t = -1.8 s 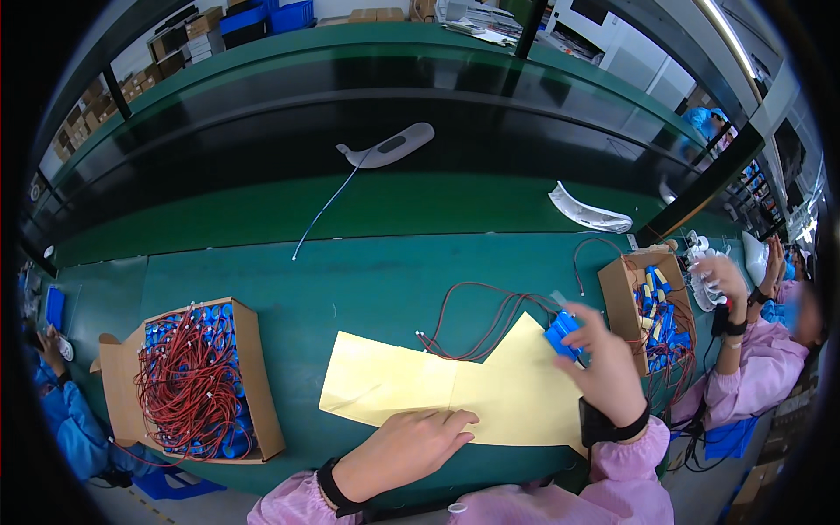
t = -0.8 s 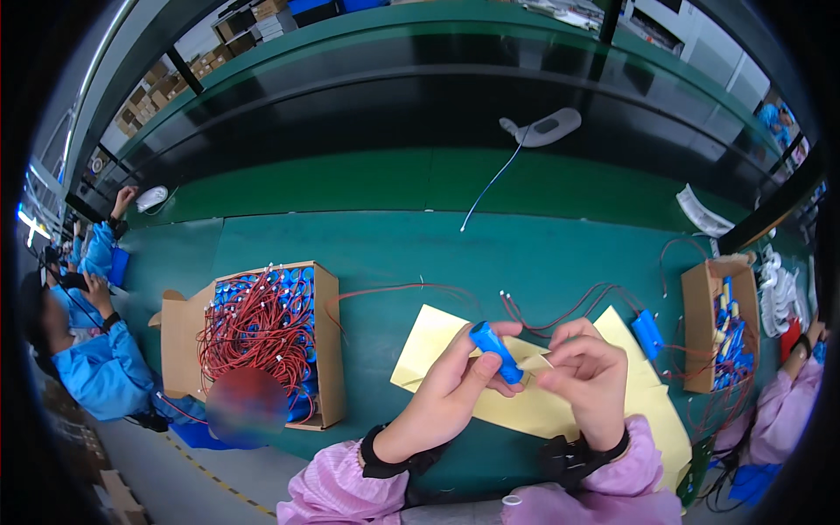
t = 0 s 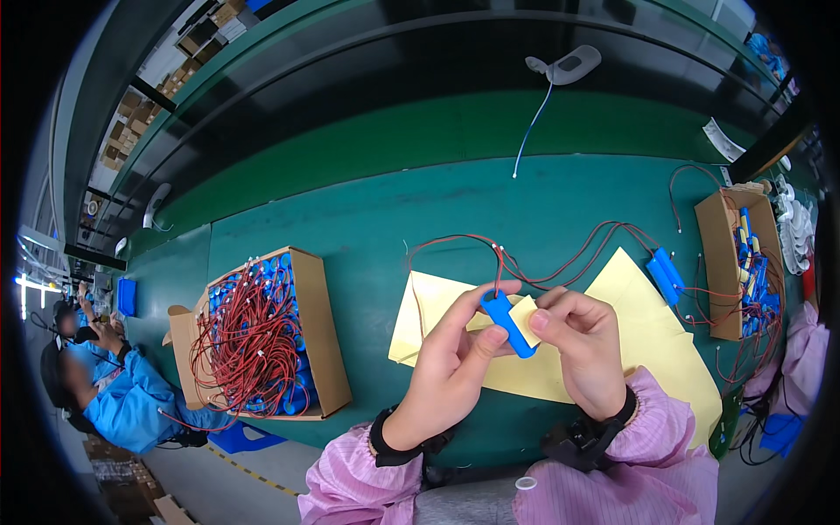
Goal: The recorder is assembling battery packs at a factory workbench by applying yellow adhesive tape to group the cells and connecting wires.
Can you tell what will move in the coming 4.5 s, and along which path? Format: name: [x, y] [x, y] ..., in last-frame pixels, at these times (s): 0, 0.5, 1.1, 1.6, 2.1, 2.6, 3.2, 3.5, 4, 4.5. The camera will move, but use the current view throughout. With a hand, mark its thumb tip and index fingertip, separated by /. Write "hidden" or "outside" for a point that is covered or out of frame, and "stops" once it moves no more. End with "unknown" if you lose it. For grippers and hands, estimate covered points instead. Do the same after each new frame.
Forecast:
yellow tape backing sheet: [496, 360] [496, 360] [496, 360] [517, 345] [519, 344] [505, 342] [515, 312] [524, 303] [514, 311] [508, 308]
blue battery with red wires: [508, 324] [476, 316] [514, 378] [771, 201] hidden hidden hidden hidden hidden hidden
yellow tape piece: [524, 319] [495, 327] [505, 390] hidden hidden hidden hidden hidden hidden hidden
left hand: [506, 328]/[505, 283] [486, 322]/[490, 290] [537, 382]/[506, 291] [520, 371]/[510, 311] [502, 370]/[495, 314] [481, 393]/[476, 387] [534, 387]/[536, 398] [548, 384]/[552, 385] [547, 388]/[553, 383] [547, 394]/[548, 382]
right hand: [532, 320]/[537, 327] [494, 344]/[515, 321] [540, 353]/[539, 323] [794, 211]/[789, 213] [685, 269]/[708, 220] [559, 393]/[538, 299] [575, 408]/[584, 299] [580, 392]/[612, 288] [566, 409]/[590, 375] [574, 395]/[586, 387]

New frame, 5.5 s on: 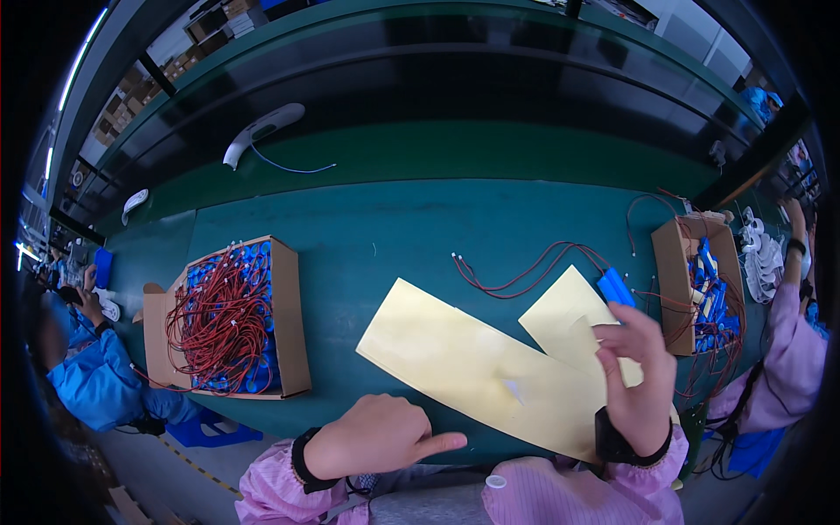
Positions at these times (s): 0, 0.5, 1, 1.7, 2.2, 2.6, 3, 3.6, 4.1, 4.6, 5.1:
blue battery with red wires: [610, 290] [610, 290] [610, 290] [613, 281] [562, 297] [505, 313] [471, 309] [478, 327] [472, 330] [405, 284] [493, 193]
yellow tape piece: [581, 328] [526, 330] [520, 322] [686, 251] [673, 234] [650, 234] [550, 249] [523, 260] [517, 267] [587, 238] [601, 321]
yellow tape piece: hidden hidden [526, 376] [643, 314] [654, 294] [637, 306] [531, 321] [523, 329] [502, 330] [401, 292] [502, 207]
left hand: [453, 445]/[401, 452] [483, 417]/[502, 370] [467, 416]/[495, 373] [597, 314]/[609, 291] [570, 300]/[578, 283] [510, 312]/[519, 292] [467, 315]/[485, 280] [493, 358]/[476, 330] [492, 357]/[472, 332] [399, 281]/[424, 271] [515, 179]/[497, 159]
right hand: [608, 353]/[612, 315] [522, 411]/[536, 392] [555, 376]/[566, 374] [653, 276]/[656, 274] [645, 272]/[652, 273] [626, 295]/[627, 278] [536, 335]/[534, 299] [512, 337]/[520, 305] [492, 339]/[504, 307] [534, 295]/[552, 282] [554, 370]/[597, 360]

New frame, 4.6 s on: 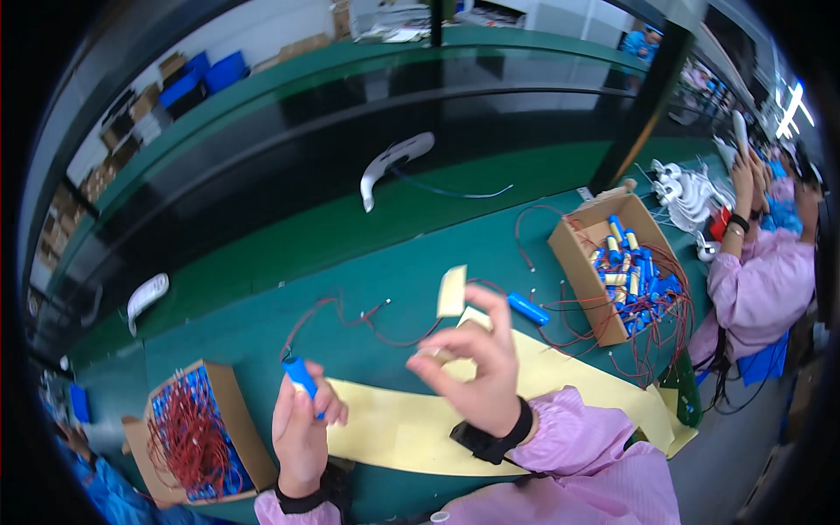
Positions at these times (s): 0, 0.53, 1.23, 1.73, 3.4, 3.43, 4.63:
blue battery with red wires: [303, 383] [353, 293] hidden hidden hidden hidden hidden
blue battery with red wires: [528, 310] [528, 310] [528, 310] hidden [377, 384] [380, 384] [395, 389]
yellow tape piece: [451, 291] [465, 376] [554, 319] [535, 236] [405, 299] [403, 302] [435, 282]
yellow tape piece: [302, 391] [344, 304] hidden hidden hidden hidden hidden
yellow tape piece: hidden hidden [524, 363] hidden [427, 376] [428, 378] [393, 402]
left hand: [293, 384]/[318, 367] [343, 280]/[333, 260] [536, 280]/[529, 245] [477, 308]/[475, 300] [374, 384]/[375, 358] [377, 385]/[377, 359] [378, 390]/[403, 380]
right hand: [417, 360]/[426, 345] [431, 430]/[456, 419] [495, 380]/[532, 360] [481, 323]/[500, 296] [414, 387]/[406, 373] [415, 388]/[406, 374] [387, 427]/[401, 317]

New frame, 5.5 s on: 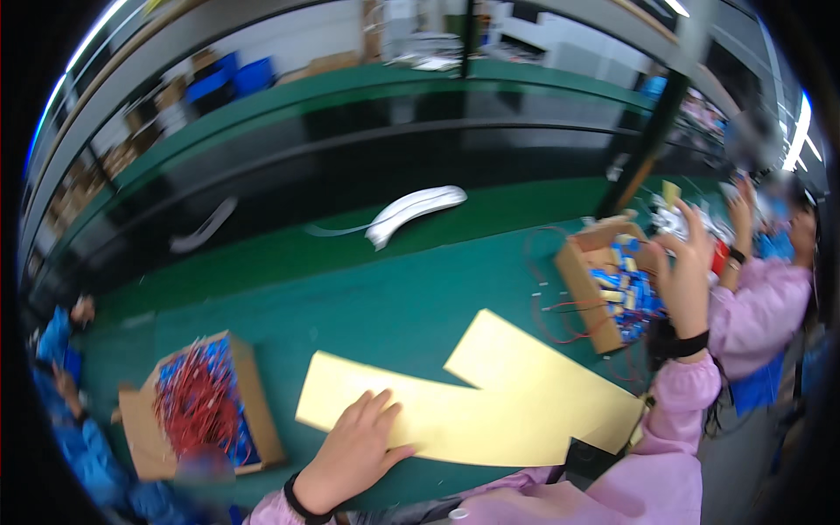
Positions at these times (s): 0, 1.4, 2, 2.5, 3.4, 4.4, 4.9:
yellow tape backing sheet: [427, 420] [386, 390] stops
bunch of blue wired batteries: hidden hidden hidden hidden [222, 457] [230, 457] [222, 414]
yellow tape piece: [672, 193] [216, 367] [210, 364] [200, 378] [187, 392] [204, 379] [184, 260]
left hand: [413, 448]/[396, 405] [209, 443]/[188, 405] [180, 450]/[157, 417] [183, 461]/[154, 428] [212, 449]/[165, 430] [174, 466]/[147, 458] [197, 476]/[146, 470]
right hand: [656, 251]/[658, 245] [239, 455]/[235, 400] [231, 446]/[227, 407] [222, 440]/[229, 426] [212, 445]/[211, 420] [233, 434]/[235, 427] [224, 340]/[211, 321]

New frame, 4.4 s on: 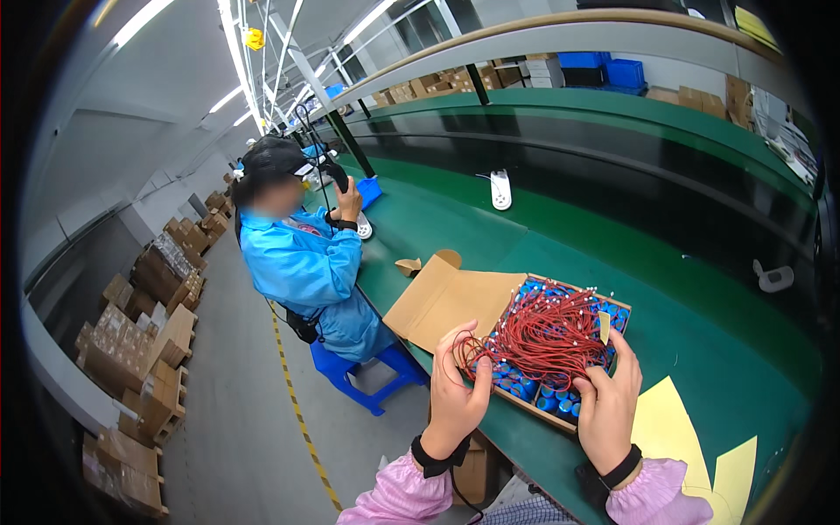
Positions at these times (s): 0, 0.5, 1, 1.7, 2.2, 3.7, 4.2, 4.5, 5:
bunch of blue wired batteries: [562, 398] [702, 384] [779, 401] [783, 369] [770, 386] [664, 411] [668, 375] stops
blue battery with red wires: hidden hidden hidden hidden hidden hidden [708, 410] [706, 398] [726, 385]
yellow tape piece: [604, 327] [758, 265] hidden hidden [816, 287] [685, 344] [747, 352] [761, 376] [730, 401]
left hand: [488, 359]/[468, 332] [515, 387]/[471, 344] [644, 409]/[655, 371] [481, 314]/[494, 319] [629, 355]/[619, 336] [623, 459]/[626, 427] [669, 460]/[661, 446] [694, 419]/[684, 409] [710, 384]/[715, 378]
right hand: [581, 384]/[590, 381] [750, 339]/[736, 315] unknown

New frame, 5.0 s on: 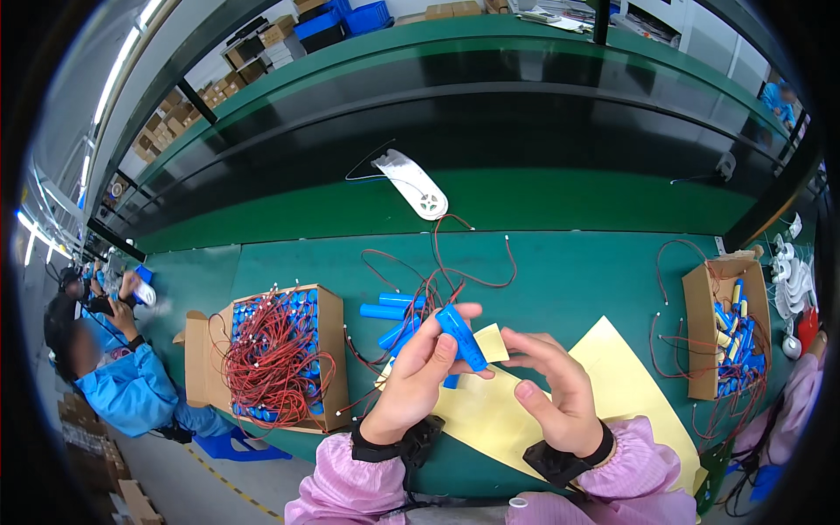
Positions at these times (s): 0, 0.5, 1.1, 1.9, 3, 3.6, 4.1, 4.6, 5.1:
yellow tape backing sheet: [488, 417] [488, 417] [488, 417] [488, 417] [512, 432] [527, 428] [505, 424] stops
blue battery with red wires: [461, 337] [460, 331] [471, 330] [545, 411] hidden hidden hidden hidden hidden
blue battery with red wires: [453, 377] [453, 377] [453, 377] [453, 377] [453, 377] [453, 377] [469, 370] [501, 360] [507, 371]
yellow tape piece: hidden hidden hidden hidden hidden [556, 380] [564, 370] [553, 361] [552, 380]
left hand: [451, 332]/[472, 310] [460, 334]/[465, 298] [469, 343]/[474, 303] [509, 405]/[520, 387] [498, 430]/[505, 367] [478, 438]/[485, 372] [470, 391]/[445, 381] [509, 375]/[508, 354] [512, 383]/[511, 366]
right hand: [516, 388]/[509, 333] [513, 384]/[508, 328] [477, 392]/[475, 337] [574, 390]/[593, 407] [542, 412]/[517, 397] [575, 376]/[571, 371] [587, 365]/[581, 349] [551, 372]/[578, 361] [538, 391]/[570, 369]

